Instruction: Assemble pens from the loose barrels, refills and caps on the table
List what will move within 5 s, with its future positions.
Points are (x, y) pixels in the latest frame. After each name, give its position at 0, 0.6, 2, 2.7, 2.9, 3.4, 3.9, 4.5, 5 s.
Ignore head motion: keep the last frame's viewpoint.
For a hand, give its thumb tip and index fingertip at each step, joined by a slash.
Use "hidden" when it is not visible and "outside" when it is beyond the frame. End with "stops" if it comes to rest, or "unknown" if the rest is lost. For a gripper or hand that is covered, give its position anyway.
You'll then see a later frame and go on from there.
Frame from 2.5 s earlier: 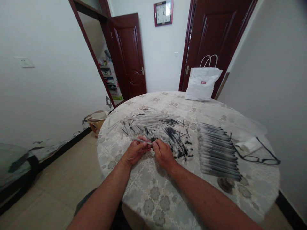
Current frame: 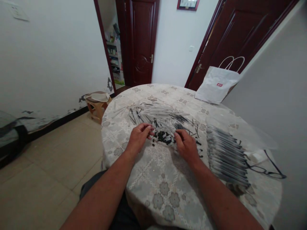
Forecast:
translucent pen barrel: (166, 131) (167, 133) (133, 216) (157, 135) (154, 137) (154, 136) (154, 138) (154, 138) (166, 140)
left hand: (153, 128)/(153, 128) (153, 138)/(155, 135) (126, 121)/(126, 123) (138, 125)/(138, 128) (141, 126)/(140, 130) (142, 127)/(143, 129) (145, 128)/(145, 131) (145, 126)/(146, 129) (149, 128)/(148, 129)
right hand: (176, 134)/(174, 133) (178, 134)/(177, 131) (151, 194)/(150, 198) (165, 141)/(164, 142) (164, 143)/(164, 144) (165, 143)/(163, 143) (164, 144)/(162, 143) (162, 142)/(163, 145) (178, 144)/(177, 144)

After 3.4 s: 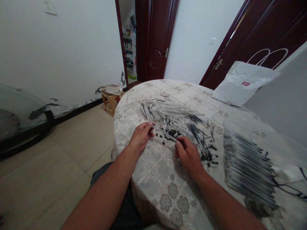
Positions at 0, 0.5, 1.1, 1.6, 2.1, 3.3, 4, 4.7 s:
translucent pen barrel: (166, 134) (165, 135) (166, 136) (179, 140) (243, 133) hidden hidden hidden
left hand: (154, 123)/(155, 125) (157, 124)/(157, 127) (157, 122)/(158, 125) (162, 124)/(160, 126) (158, 130)/(157, 127) (167, 130)/(167, 129) (165, 127)/(163, 131) (164, 128)/(162, 131)
right hand: (177, 142)/(175, 142) (176, 143)/(173, 142) (174, 141)/(175, 144) (192, 146)/(191, 146) (254, 140)/(250, 139) (180, 133)/(180, 132) (198, 135)/(200, 136) (194, 131)/(195, 128)

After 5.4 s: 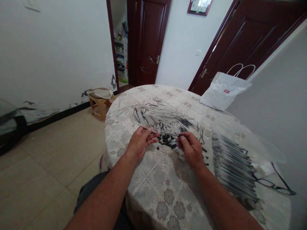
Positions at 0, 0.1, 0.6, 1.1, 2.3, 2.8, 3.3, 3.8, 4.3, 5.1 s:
translucent pen barrel: (150, 130) (149, 130) (153, 133) (147, 130) (137, 127) (140, 129) (140, 129) (146, 133) (154, 135) (152, 135)
left hand: (153, 128)/(150, 130) (153, 128)/(150, 130) (158, 132)/(156, 133) (153, 129)/(152, 130) (145, 127)/(142, 128) (147, 127)/(144, 129) (147, 127)/(144, 129) (153, 132)/(150, 133) (160, 136)/(157, 135) (161, 138)/(158, 136)
right hand: (182, 137)/(180, 136) (180, 138)/(178, 137) (177, 140)/(173, 136) (175, 141)/(170, 134) (164, 146)/(161, 142) (167, 145)/(165, 144) (162, 148)/(158, 142) (164, 142)/(163, 141) (166, 141)/(166, 139) (168, 140)/(166, 142)

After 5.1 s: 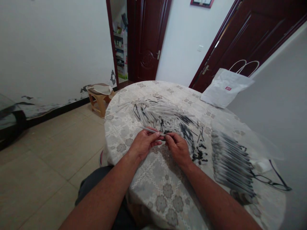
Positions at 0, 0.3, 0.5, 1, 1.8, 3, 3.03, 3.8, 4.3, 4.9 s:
translucent pen barrel: (152, 131) (154, 132) (154, 133) (154, 133) (155, 133) (175, 136) (175, 136) (171, 135) (170, 135) (169, 136)
left hand: (161, 134)/(157, 132) (162, 135)/(159, 134) (163, 135)/(159, 134) (162, 135)/(159, 135) (163, 135)/(159, 136) (158, 141)/(161, 142) (159, 142)/(160, 142) (156, 125)/(155, 124) (158, 127)/(159, 127) (159, 124)/(159, 127)

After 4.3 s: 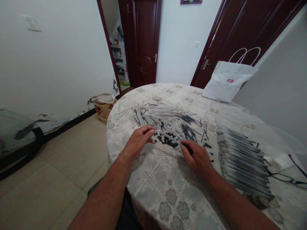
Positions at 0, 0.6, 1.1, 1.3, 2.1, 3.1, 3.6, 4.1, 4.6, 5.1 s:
translucent pen barrel: (169, 137) (167, 139) (166, 139) (166, 139) (167, 140) (231, 129) hidden hidden hidden hidden
left hand: (155, 131)/(157, 131) (155, 128)/(157, 130) (156, 127)/(159, 130) (155, 127)/(159, 131) (162, 129)/(164, 132) (168, 136)/(166, 138) (165, 135)/(164, 138) (152, 131)/(153, 131) (146, 127)/(148, 127) (152, 130)/(153, 129)
right hand: (183, 147)/(180, 144) (179, 150)/(176, 145) (178, 151)/(175, 145) (178, 151)/(174, 146) (176, 149)/(174, 150) (244, 135)/(238, 133) (200, 142)/(200, 140) (197, 144)/(198, 145) (185, 129)/(183, 126) (176, 125)/(176, 125)

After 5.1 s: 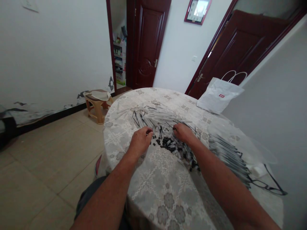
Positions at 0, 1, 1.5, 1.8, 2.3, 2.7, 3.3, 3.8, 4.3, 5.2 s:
translucent pen barrel: hidden (147, 127) (147, 127) (153, 133) (160, 137) (148, 129) (146, 128) (149, 129) (153, 131) (157, 132)
left hand: (154, 133)/(155, 132) (150, 124)/(149, 127) (150, 124)/(150, 127) (158, 131)/(156, 134) (159, 134)/(158, 137) (148, 127)/(149, 128) (149, 127)/(147, 128) (151, 128)/(149, 129) (156, 129)/(153, 131) (161, 131)/(156, 131)
right hand: (175, 131)/(175, 131) (170, 145)/(169, 146) (172, 145)/(169, 144) (169, 144)/(168, 142) (170, 143)/(170, 144) (175, 142)/(173, 140) (165, 148)/(164, 146) (164, 147)/(164, 148) (170, 141)/(171, 139) (169, 141)/(169, 139)

